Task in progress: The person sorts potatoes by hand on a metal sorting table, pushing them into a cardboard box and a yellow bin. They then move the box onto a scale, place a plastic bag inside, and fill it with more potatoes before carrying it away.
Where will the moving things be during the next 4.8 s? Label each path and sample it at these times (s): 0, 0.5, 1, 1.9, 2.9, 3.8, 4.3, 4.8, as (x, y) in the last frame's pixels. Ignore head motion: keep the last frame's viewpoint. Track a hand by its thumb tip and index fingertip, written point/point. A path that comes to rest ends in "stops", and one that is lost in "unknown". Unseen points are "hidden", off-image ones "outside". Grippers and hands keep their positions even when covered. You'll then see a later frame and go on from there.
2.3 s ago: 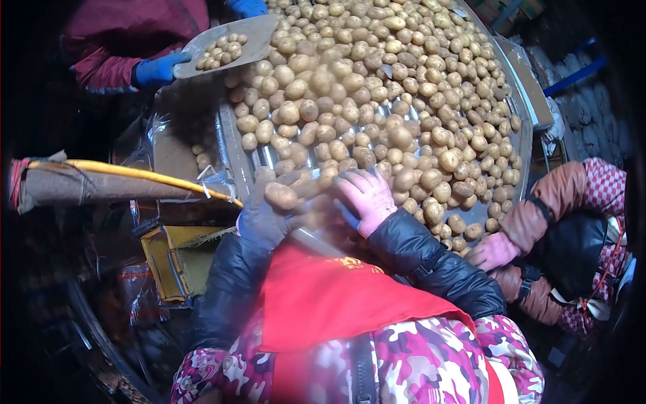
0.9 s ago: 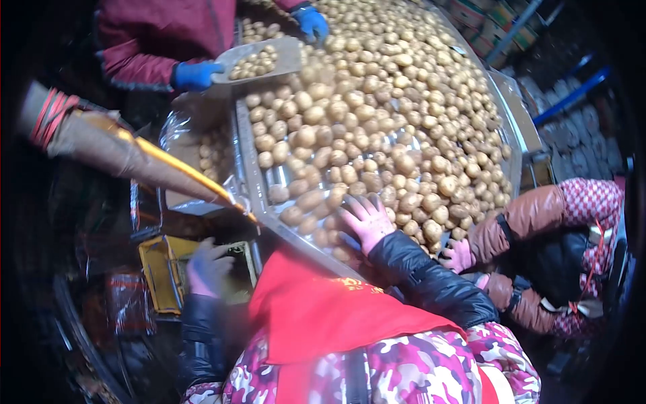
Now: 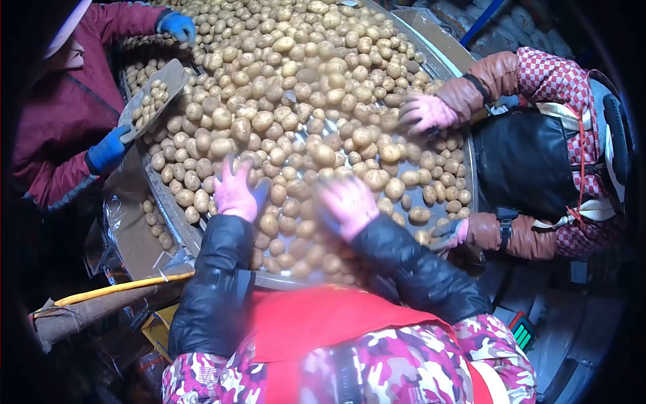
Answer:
handful of small potatoes: hidden hidden hidden hidden hidden (281, 211) (273, 228) (263, 230)
left hand: (266, 183)/(248, 164) (265, 231)/(254, 211) (234, 186)/(237, 175) (280, 161)/(275, 157) (272, 170)/(272, 166) (267, 201)/(286, 192) (255, 208)/(277, 203) (250, 213)/(276, 202)
right hand: (326, 211)/(320, 188) (299, 148)/(287, 132) (295, 143)/(289, 133) (300, 174)/(295, 167) (309, 112)/(307, 109) (301, 144)/(302, 137) (289, 119)/(284, 110) (289, 109)/(271, 96)

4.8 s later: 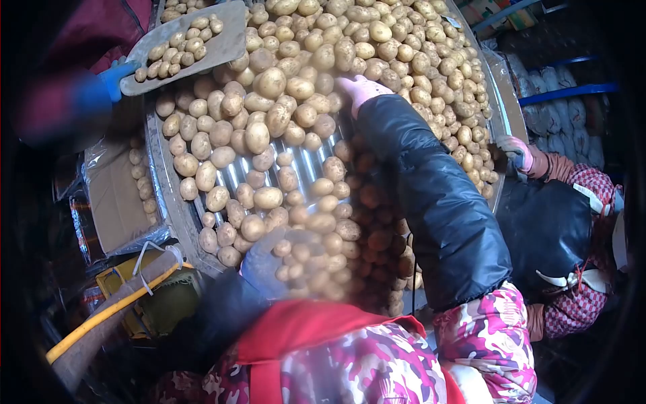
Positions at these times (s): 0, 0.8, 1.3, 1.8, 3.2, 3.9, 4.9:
handful of small potatoes: (294, 261) (296, 261) (296, 260) (278, 278) (265, 294) (254, 300) (228, 317)
left hand: (282, 234)/(319, 230) (295, 234)/(311, 245) (300, 230)/(306, 243) (274, 244)/(288, 253) (252, 267)/(263, 285) (234, 277)/(254, 288) (202, 303)/(218, 294)
right hand: (355, 108)/(337, 82) (351, 92)/(346, 84) (334, 80)/(330, 76) (331, 85)/(330, 79) (314, 184)/(300, 160) (305, 187)/(304, 172) (204, 241)/(201, 225)

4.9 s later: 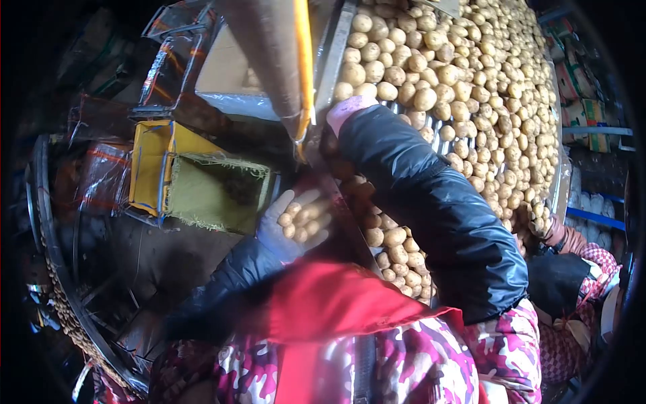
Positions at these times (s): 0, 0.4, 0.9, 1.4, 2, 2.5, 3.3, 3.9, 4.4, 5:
handful of small potatoes: (303, 220) (229, 203) hidden hidden hidden hidden hidden hidden hidden hidden
left hand: (284, 192)/(309, 193) (202, 208)/(222, 203) (276, 230)/(275, 217) (374, 208)/(390, 171) (423, 197)/(442, 166) (344, 196)/(365, 170) (422, 252)/(443, 244) (456, 156)/(466, 139) (411, 195)/(434, 176) (489, 195)/(489, 186)
right hand: (340, 138)/(340, 125) (350, 129)/(354, 123) (306, 205)/(316, 161) (459, 227)/(478, 214) (414, 276)/(425, 263) (458, 245)/(475, 237) (421, 279)/(442, 262) (428, 253)/(444, 237) (458, 217)/(464, 209) (428, 277)/(442, 263)

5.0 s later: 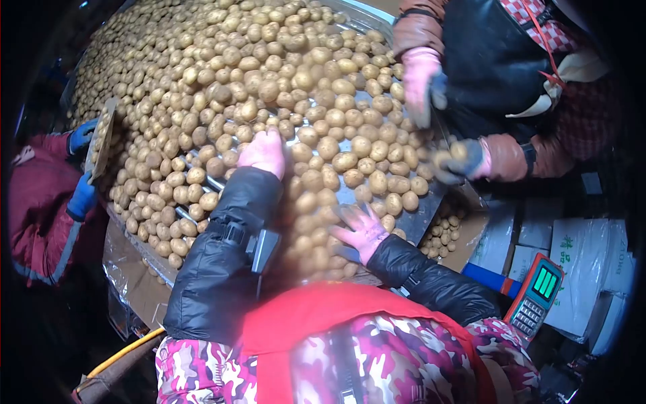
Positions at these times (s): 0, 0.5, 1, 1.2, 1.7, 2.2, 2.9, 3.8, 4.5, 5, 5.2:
handful of small potatoes: hidden hidden hidden hidden hidden hidden hidden hidden hidden (255, 250) (256, 272)
left hand: (278, 143)/(274, 135) (290, 155)/(283, 143) (315, 230)/(306, 194) (225, 166)/(216, 154) (199, 161)/(195, 155) (270, 120)/(274, 115) (269, 124)/(266, 124) (297, 115)/(288, 118) (299, 123)/(295, 120) (273, 266)/(270, 241) (256, 273)/(259, 249)
right hand: (339, 251)/(332, 229) (339, 250)/(330, 229) (324, 246)/(326, 213) (324, 244)/(319, 227) (326, 241)/(320, 223) (332, 240)/(323, 223) (334, 240)/(327, 225) (331, 239)/(324, 223) (330, 238)/(324, 223) (309, 179)/(307, 172) (302, 183)/(300, 175)

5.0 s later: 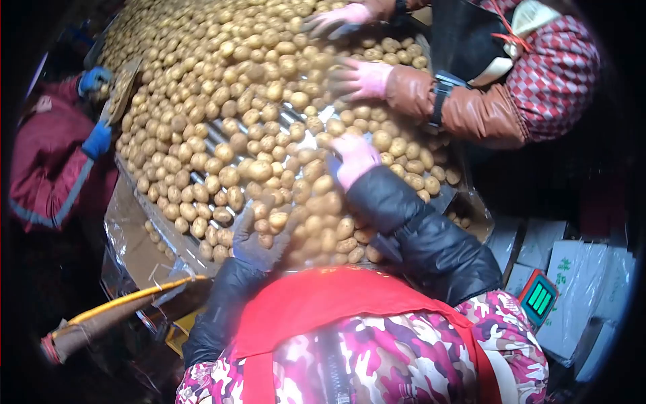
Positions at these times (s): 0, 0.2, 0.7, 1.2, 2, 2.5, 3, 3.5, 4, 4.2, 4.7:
handful of small potatoes: (268, 219) (266, 241) (251, 261) (226, 311) hidden hidden hidden hidden hidden hidden hidden
round brown potato: hidden hidden (314, 155) (255, 268) (232, 298) (210, 310) (215, 324) (203, 342) hidden hidden hidden
left hand: (283, 239)/(285, 212) (267, 241)/(273, 219) (231, 253)/(252, 233) (208, 309)/(219, 299) (213, 300)/(221, 277) (196, 318)/(204, 288) (202, 318)/(209, 311) (186, 340)/(193, 332) (220, 281)/(211, 265) (229, 218)/(217, 203) (235, 180)/(227, 176)
right hand: (332, 158)/(331, 152) (324, 163)/(322, 156) (310, 171)/(315, 162) (229, 242)/(226, 259) (216, 271)/(220, 259) (285, 243)/(269, 226) (289, 240)/(272, 223) (290, 241)/(274, 223) (300, 248)/(277, 228) (313, 197)/(307, 170) (334, 250)/(332, 221)

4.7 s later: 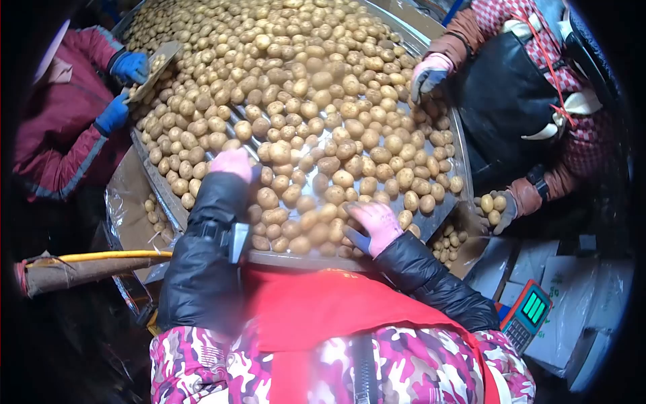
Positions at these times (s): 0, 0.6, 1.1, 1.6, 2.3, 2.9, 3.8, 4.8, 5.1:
oval golden potato: hidden (374, 234) (367, 217) (393, 212) (366, 244) (374, 248) (362, 234) (314, 213) (261, 235)
elongated potato: hidden hidden hidden hidden hidden hidden (266, 201) (268, 249) (269, 257)
left hand: (253, 162)/(245, 157) (269, 170)/(261, 148) (312, 249)/(311, 218) (318, 216)/(320, 180) (284, 254)/(280, 227) (297, 234)/(272, 205) (277, 210)/(265, 180) (269, 237)/(280, 224) (243, 232)/(271, 229)
right hand: (345, 234)/(346, 206) (365, 226)/(355, 222) (362, 206)/(362, 200) (387, 194)/(380, 191) (354, 237)/(346, 232) (360, 233)/(353, 236) (350, 208)/(336, 214) (297, 198)/(289, 198) (273, 205)/(258, 210)

